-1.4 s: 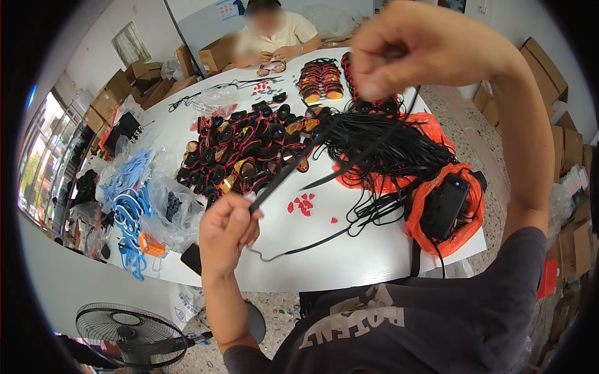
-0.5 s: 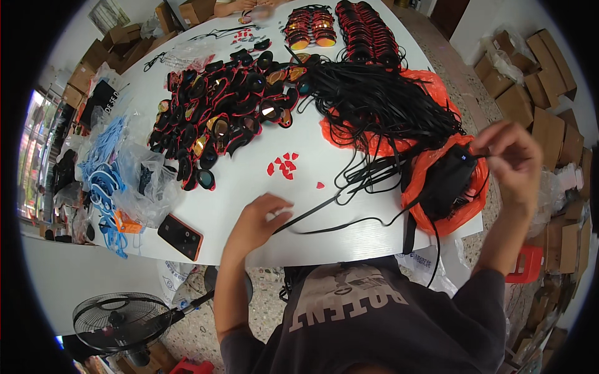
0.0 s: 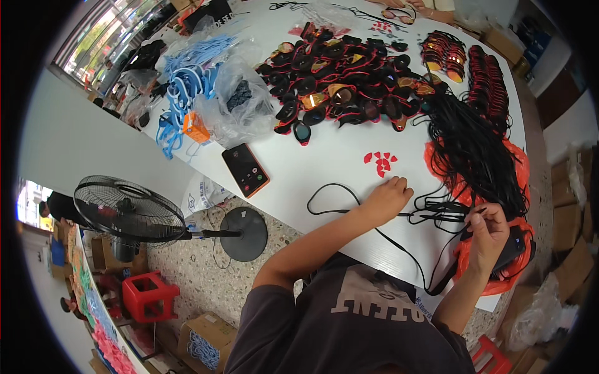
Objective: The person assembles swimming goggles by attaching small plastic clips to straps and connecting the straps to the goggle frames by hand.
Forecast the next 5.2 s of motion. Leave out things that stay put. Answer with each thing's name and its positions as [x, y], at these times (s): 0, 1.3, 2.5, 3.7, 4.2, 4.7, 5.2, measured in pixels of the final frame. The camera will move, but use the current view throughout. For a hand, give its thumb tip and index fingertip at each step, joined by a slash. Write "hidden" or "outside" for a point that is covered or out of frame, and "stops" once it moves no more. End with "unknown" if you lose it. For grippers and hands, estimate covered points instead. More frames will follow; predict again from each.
black rubber goggle strap: [351, 194] [341, 185] [393, 210] [327, 185] [324, 185] stops
small red plastic clip: hidden hidden [372, 196] [376, 211] [372, 217] stops
left hand: [402, 200]/[405, 195] [264, 191]/[261, 187] [367, 200]/[368, 188] [372, 215]/[374, 206] [370, 222]/[371, 214] [365, 219]/[365, 214] [367, 219]/[365, 215]
right hand: [472, 216]/[479, 212] [414, 210]/[417, 204] [381, 205]/[385, 203] [379, 215]/[382, 213] [376, 223]/[382, 214] [371, 225]/[373, 211] [373, 225]/[377, 216]

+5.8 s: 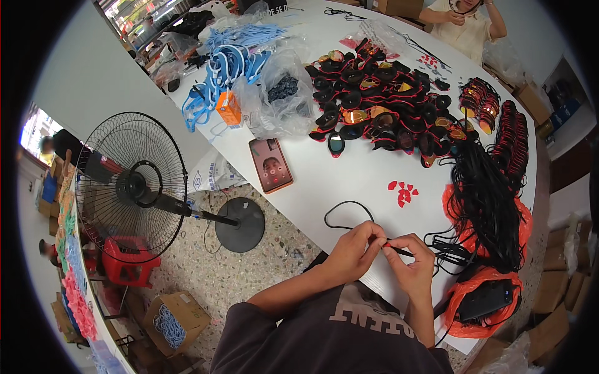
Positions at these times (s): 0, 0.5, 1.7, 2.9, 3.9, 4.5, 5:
left hand: [382, 241]/[380, 236] [379, 241]/[376, 236] [381, 234]/[382, 231] [392, 233]/[403, 244] [371, 200]/[396, 194] [402, 235]/[420, 238] [374, 214]/[394, 226]
right hand: [386, 250]/[392, 243] [387, 251]/[395, 247] [388, 249]/[394, 249] [390, 254]/[389, 245] [410, 261]/[407, 260] [400, 246]/[399, 242] [392, 253]/[389, 247]

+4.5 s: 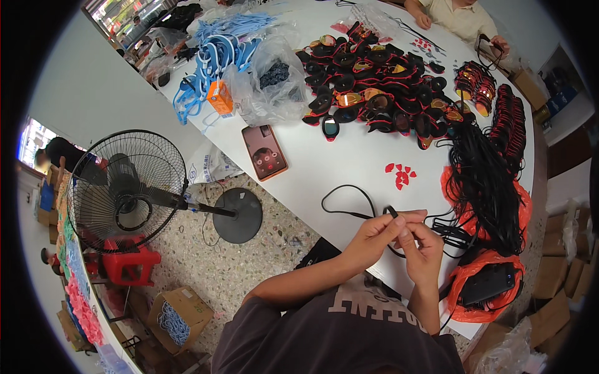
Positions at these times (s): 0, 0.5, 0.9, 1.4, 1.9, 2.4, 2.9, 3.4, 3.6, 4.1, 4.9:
black rubber goggle strap: [344, 186] [341, 187] [366, 203] [380, 196] [390, 195] [397, 196] [393, 184] [388, 188] [393, 184] [392, 183] [420, 228]
small red plastic clip: hidden hidden [402, 252] [410, 244] [417, 237] [424, 230] [408, 220] [403, 224] [402, 223] [402, 240] [401, 266]
left hand: [402, 218]/[419, 222] [372, 197]/[393, 209] [294, 136]/[319, 136] [274, 115]/[293, 112] [283, 121]/[300, 118] [352, 157]/[369, 166] [360, 206]/[353, 218] [391, 222]/[398, 219] [399, 226]/[406, 225] [382, 214]/[391, 219] [395, 267]/[401, 260]
right hand: [400, 230]/[398, 225] [391, 237]/[389, 231] [408, 249]/[403, 253] [449, 255]/[443, 257] [475, 256]/[467, 256] [433, 228]/[424, 228] [410, 222]/[402, 210] [408, 227]/[406, 214] [404, 228]/[410, 223] [390, 244]/[398, 240] [456, 192]/[456, 168]

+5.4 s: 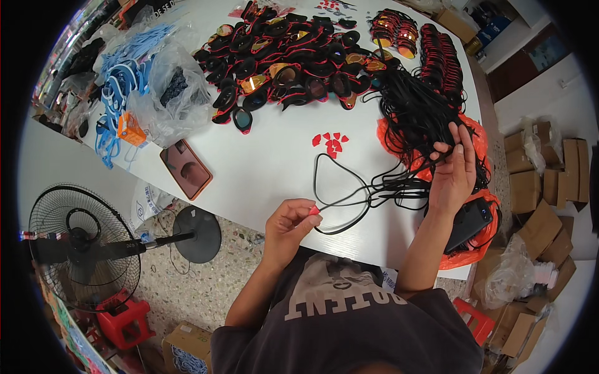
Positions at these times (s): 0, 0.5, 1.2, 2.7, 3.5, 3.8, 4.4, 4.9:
black rubber goggle strap: [360, 192] [329, 171] [351, 202] [345, 178] [320, 161] [317, 158] [343, 196] [352, 204]
small red plastic clip: [314, 211] [333, 212] [332, 232] [341, 205] [335, 197] [342, 203] [345, 196] [348, 190]
left hand: [317, 219]/[314, 203] [333, 221]/[319, 197] [331, 236]/[317, 222] [346, 207]/[357, 209] [331, 198]/[329, 193] [337, 204]/[341, 206] [325, 195]/[326, 186] [236, 101]/[227, 86]
right hand: [461, 146]/[461, 126] [339, 222]/[337, 199] [365, 201]/[370, 194] [397, 173]/[389, 157] [340, 208]/[340, 200] [347, 199]/[349, 194] [368, 188]/[362, 177] [421, 185]/[423, 160]

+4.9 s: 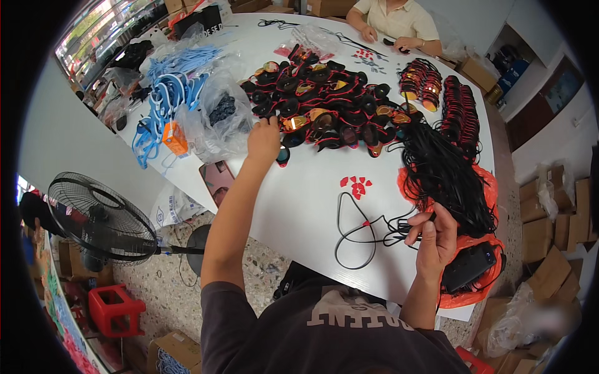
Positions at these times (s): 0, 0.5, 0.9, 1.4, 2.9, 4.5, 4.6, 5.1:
black rubber goggle strap: [371, 236] [374, 234] [377, 236] [378, 248] [347, 199] [341, 205] stops
red and black goggle frame with orange mirrored lenses: [270, 133] [300, 144] [347, 216] [342, 225] [306, 234] [290, 235] [288, 234] [300, 243]
left hand: [277, 135]/[271, 120] [269, 146]/[283, 147] [312, 205]/[327, 207] [313, 211]/[325, 213] [315, 225]/[315, 214] [326, 241]/[321, 222] [328, 243]/[324, 223] [337, 244]/[337, 226]
right hand: [430, 223]/[433, 202] [416, 213]/[413, 198] [394, 205]/[393, 186] [383, 219]/[382, 209] [336, 233]/[341, 230] [335, 241]/[334, 229] [338, 241]/[337, 231] [351, 221]/[354, 220]

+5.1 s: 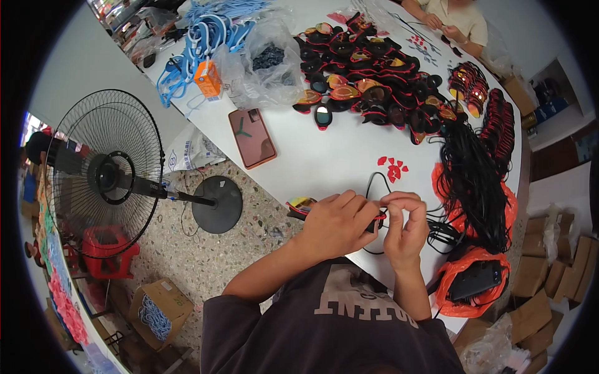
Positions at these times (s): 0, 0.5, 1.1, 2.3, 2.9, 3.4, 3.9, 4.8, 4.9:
black rubber goggle strap: [380, 182] [407, 222] [396, 196] [375, 219] [387, 219] [383, 221] [385, 221] [371, 227] [367, 227]
red and black goggle frame with orange mirrored lenses: [329, 214] [359, 193] [349, 215] [345, 199] [349, 206] [349, 210] [350, 211] [352, 205] [350, 205]
left hand: [368, 224]/[374, 205] [380, 199]/[391, 186] [360, 221]/[370, 209] [358, 205]/[359, 191] [361, 214]/[364, 206] [362, 219]/[366, 216] [361, 219]/[366, 217] [362, 213]/[363, 208] [363, 213]/[363, 205]
right hand: [390, 203]/[394, 203] [440, 142]/[436, 146] [517, 91]/[511, 95] [372, 221]/[380, 219] [404, 190]/[399, 168] [384, 201]/[384, 196] [387, 200]/[386, 197] [376, 208]/[373, 198] [374, 210]/[372, 198]

